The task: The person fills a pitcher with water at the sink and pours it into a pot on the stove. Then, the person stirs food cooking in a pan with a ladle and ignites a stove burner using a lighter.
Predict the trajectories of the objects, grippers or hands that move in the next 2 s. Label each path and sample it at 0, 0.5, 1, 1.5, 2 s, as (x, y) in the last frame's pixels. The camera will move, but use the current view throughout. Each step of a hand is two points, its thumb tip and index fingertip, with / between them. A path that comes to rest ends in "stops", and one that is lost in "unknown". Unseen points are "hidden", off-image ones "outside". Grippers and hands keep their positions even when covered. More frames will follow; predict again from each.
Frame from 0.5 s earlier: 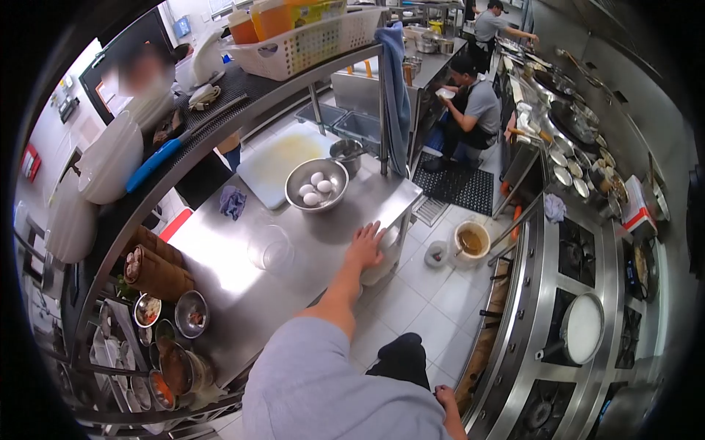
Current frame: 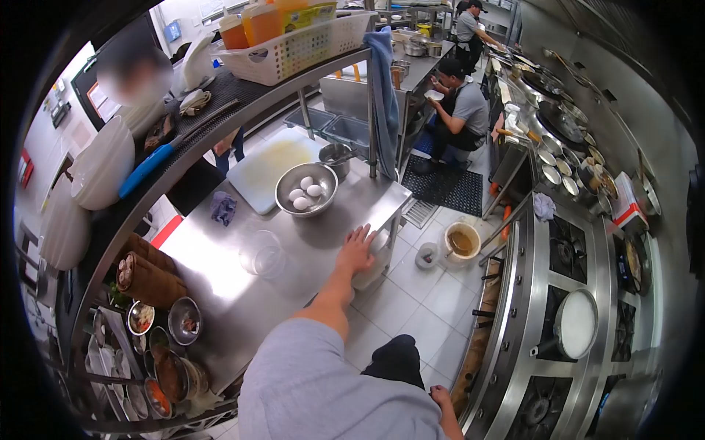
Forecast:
right hand: (432, 387)/(432, 388) (431, 389)/(429, 392) (433, 390)/(432, 392) (457, 385)/(451, 384) (547, 348)/(538, 347)

